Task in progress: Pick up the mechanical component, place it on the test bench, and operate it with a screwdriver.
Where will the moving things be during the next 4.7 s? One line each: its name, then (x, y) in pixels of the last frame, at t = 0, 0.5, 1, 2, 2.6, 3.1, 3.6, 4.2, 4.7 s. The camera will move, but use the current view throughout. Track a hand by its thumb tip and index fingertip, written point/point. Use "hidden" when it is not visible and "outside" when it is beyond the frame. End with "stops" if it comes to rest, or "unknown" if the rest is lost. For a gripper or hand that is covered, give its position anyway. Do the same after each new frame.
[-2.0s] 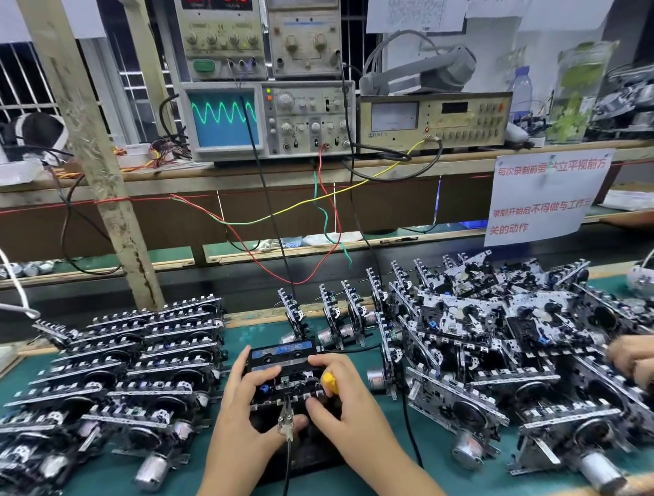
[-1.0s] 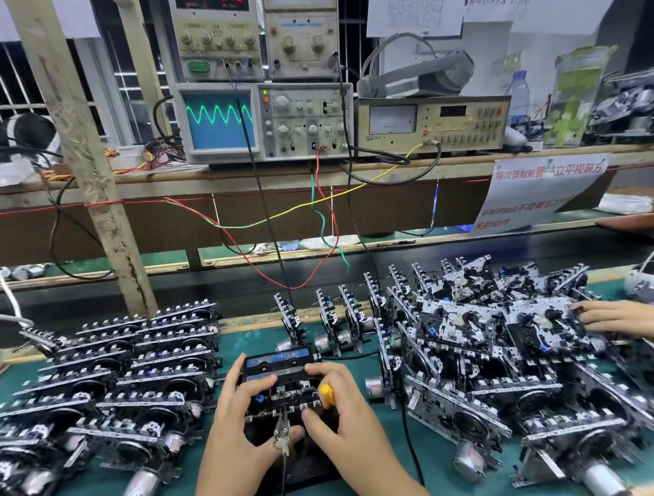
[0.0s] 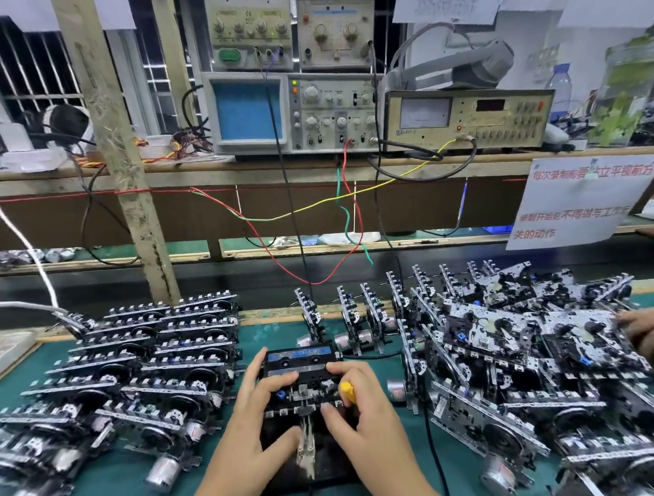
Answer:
yellow-handled screwdriver: (346, 391) (361, 422) (352, 421) (352, 423) hidden hidden hidden outside (397, 439)
black cassette tape: (299, 363) (308, 363) (303, 351) outside hidden hidden hidden outside outside
left hand: (306, 429)/(303, 373) (319, 378)/(302, 354) (305, 362)/(300, 327) outside/(227, 459) unknown
right hand: (320, 404)/(329, 402) (331, 434)/(349, 432) (326, 437)/(341, 430) (328, 440)/(340, 434) unknown

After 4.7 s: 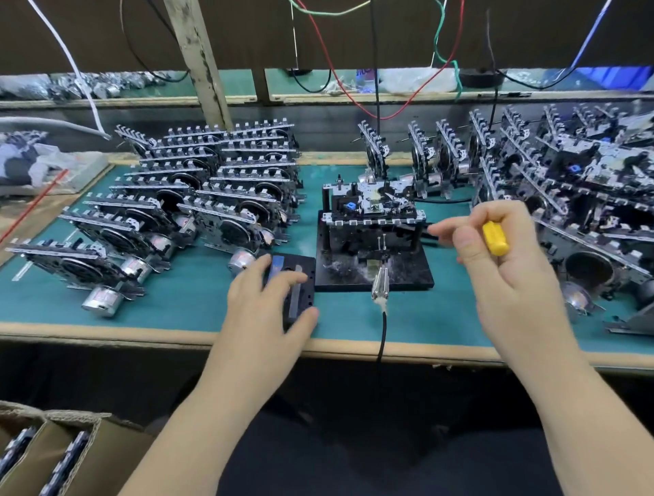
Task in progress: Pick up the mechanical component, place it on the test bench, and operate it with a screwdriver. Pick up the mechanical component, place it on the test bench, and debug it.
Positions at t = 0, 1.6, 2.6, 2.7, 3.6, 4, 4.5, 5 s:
yellow-handled screwdriver: (494, 235) outside (465, 195) (426, 207) (299, 163) (341, 157) (392, 149) (400, 163)
metal cassette deck mechanism: (372, 205) outside hidden hidden hidden hidden hidden hidden
metal cassette deck mechanism: (227, 227) (227, 227) (227, 227) (227, 227) (265, 201) (321, 178) (366, 157) (370, 187)
metal cassette deck mechanism: (241, 205) (241, 205) (241, 205) (241, 205) hidden hidden (281, 195) (245, 219)
left hand: (309, 307)/(305, 278) outside (434, 210)/(452, 196) (334, 203)/(349, 190) (226, 165)/(247, 159) (286, 137)/(314, 102) (269, 200)/(273, 159) (228, 220)/(226, 183)
right hand: (461, 226)/(466, 230) outside unknown

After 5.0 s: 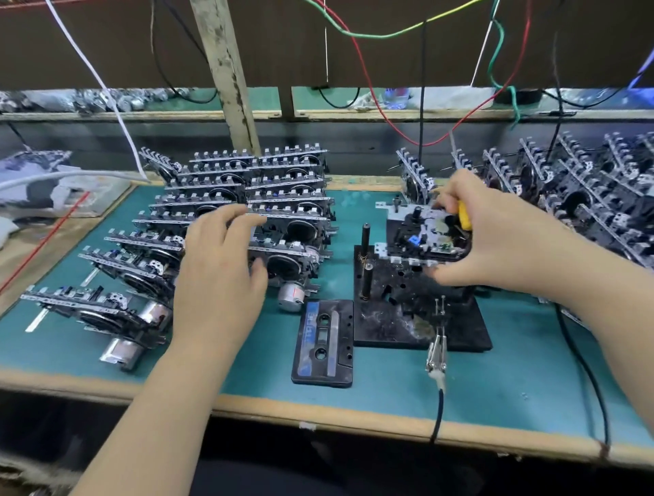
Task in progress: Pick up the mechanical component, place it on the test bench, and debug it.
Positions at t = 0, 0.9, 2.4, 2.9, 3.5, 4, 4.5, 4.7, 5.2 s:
yellow-handled screwdriver: (464, 212) (439, 228) (500, 226) (515, 221) (531, 222) (523, 189) (486, 216) (485, 219) (487, 224)
black cassette tape: (324, 342) (324, 342) (396, 231) (429, 224) (427, 211) (446, 176) (422, 232) stops
metal cassette deck mechanism: (424, 235) (407, 251) (430, 256) stops
metal cassette deck mechanism: (278, 262) (275, 242) stops
left hand: (259, 262)/(259, 222) (373, 279)/(382, 199) (402, 263)/(408, 224) (411, 243)/(426, 231) (415, 216)/(418, 207) (428, 215)/(425, 193) (402, 228)/(416, 212) (419, 258)/(419, 212) (404, 274)/(421, 238)
right hand: (430, 278)/(449, 221) (418, 288)/(434, 233) (472, 285)/(489, 232) (471, 224)/(504, 223) (482, 223)/(519, 219) (443, 210)/(499, 194) (447, 220)/(471, 220) (449, 225)/(470, 221) (452, 222)/(474, 223)

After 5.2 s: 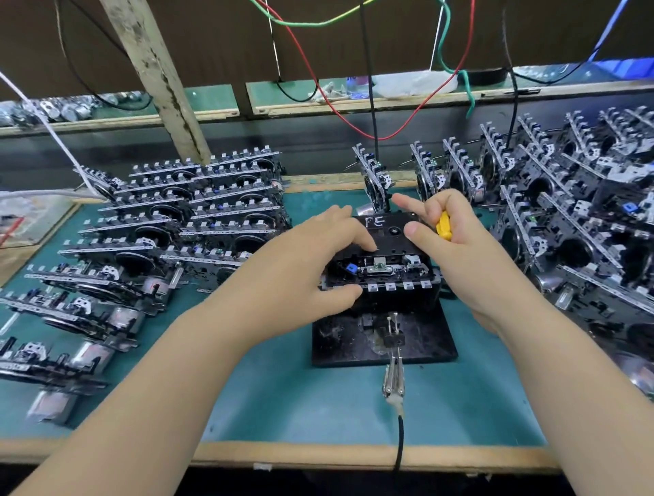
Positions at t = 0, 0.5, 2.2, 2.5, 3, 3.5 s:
yellow-handled screwdriver: (443, 225) (444, 226) (498, 172) (448, 166) (421, 190) (420, 182)
metal test clip probe with black cable: (393, 376) (395, 344) (390, 313) stops
left hand: (359, 287)/(374, 246) (399, 328)/(375, 250) (401, 312)/(380, 245) (397, 308)/(377, 252) stops
right hand: (407, 225)/(430, 225) (409, 226)/(430, 226) (472, 197)/(480, 156) (417, 191)/(428, 159) (395, 212)/(405, 182) (394, 202)/(408, 176)

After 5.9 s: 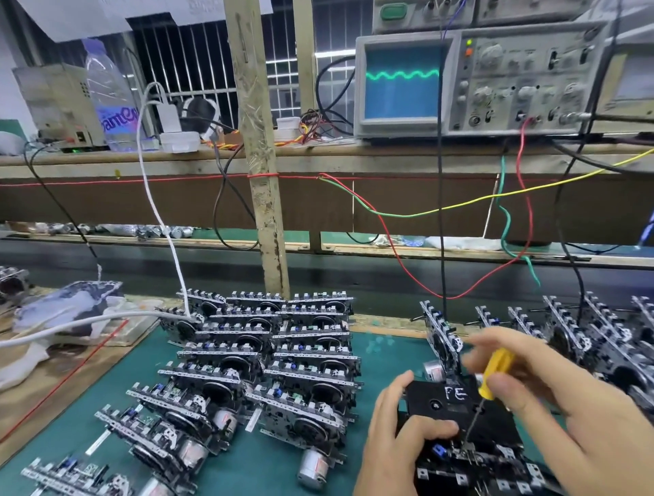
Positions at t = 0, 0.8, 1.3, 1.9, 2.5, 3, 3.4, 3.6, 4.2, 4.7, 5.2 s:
yellow-handled screwdriver: (492, 380) (494, 385) (488, 386) (480, 385) (518, 385) (564, 477) (565, 481) (559, 480) (554, 478) (553, 459) (579, 478)
black cassette tape: (455, 411) (452, 413) (450, 411) (450, 413) (448, 410) (448, 409) (447, 409) (445, 409) (446, 409) (454, 403) (452, 396)
metal cassette deck mechanism: (475, 462) (480, 467) (480, 468) (478, 468) (478, 467) (483, 471) (485, 473) (480, 471) (482, 471) (496, 471) (491, 467)
left hand: (464, 464)/(473, 447) outside/(471, 437) outside/(469, 438) outside/(468, 441) outside/(466, 433) outside/(472, 440) outside/(467, 434) outside/(463, 436) outside/(476, 443) (484, 458)/(465, 438) (477, 433)/(464, 393)
right hand: (442, 408)/(444, 368) (480, 365)/(464, 336) (484, 355)/(453, 325) (470, 361)/(446, 349) (500, 349)/(503, 366) outside/(508, 427) outside/(514, 432) outside/(514, 441) outside/(509, 442) (503, 493)/(514, 437) outside/(533, 431)

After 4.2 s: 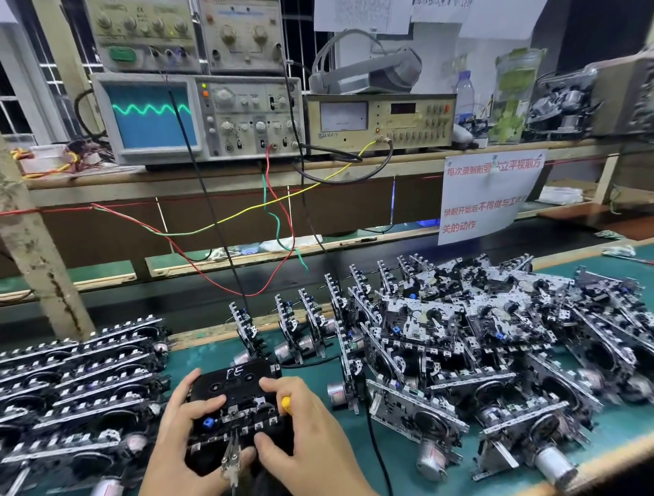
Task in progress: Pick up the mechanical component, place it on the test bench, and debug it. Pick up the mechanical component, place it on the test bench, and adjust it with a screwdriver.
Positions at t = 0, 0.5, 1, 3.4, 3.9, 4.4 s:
yellow-handled screwdriver: (286, 404) (289, 391) (297, 396) hidden hidden outside
black cassette tape: (234, 388) (240, 380) (243, 374) outside stops
metal cassette deck mechanism: (235, 422) (248, 418) (243, 417) hidden hidden hidden
metal test clip probe with black cable: (232, 460) outside outside hidden hidden hidden
left hand: (251, 465)/(237, 404) (240, 412)/(230, 403) (247, 396)/(234, 369) unknown
right hand: (254, 435)/(259, 392) (257, 431)/(264, 387) (258, 437)/(270, 377) unknown

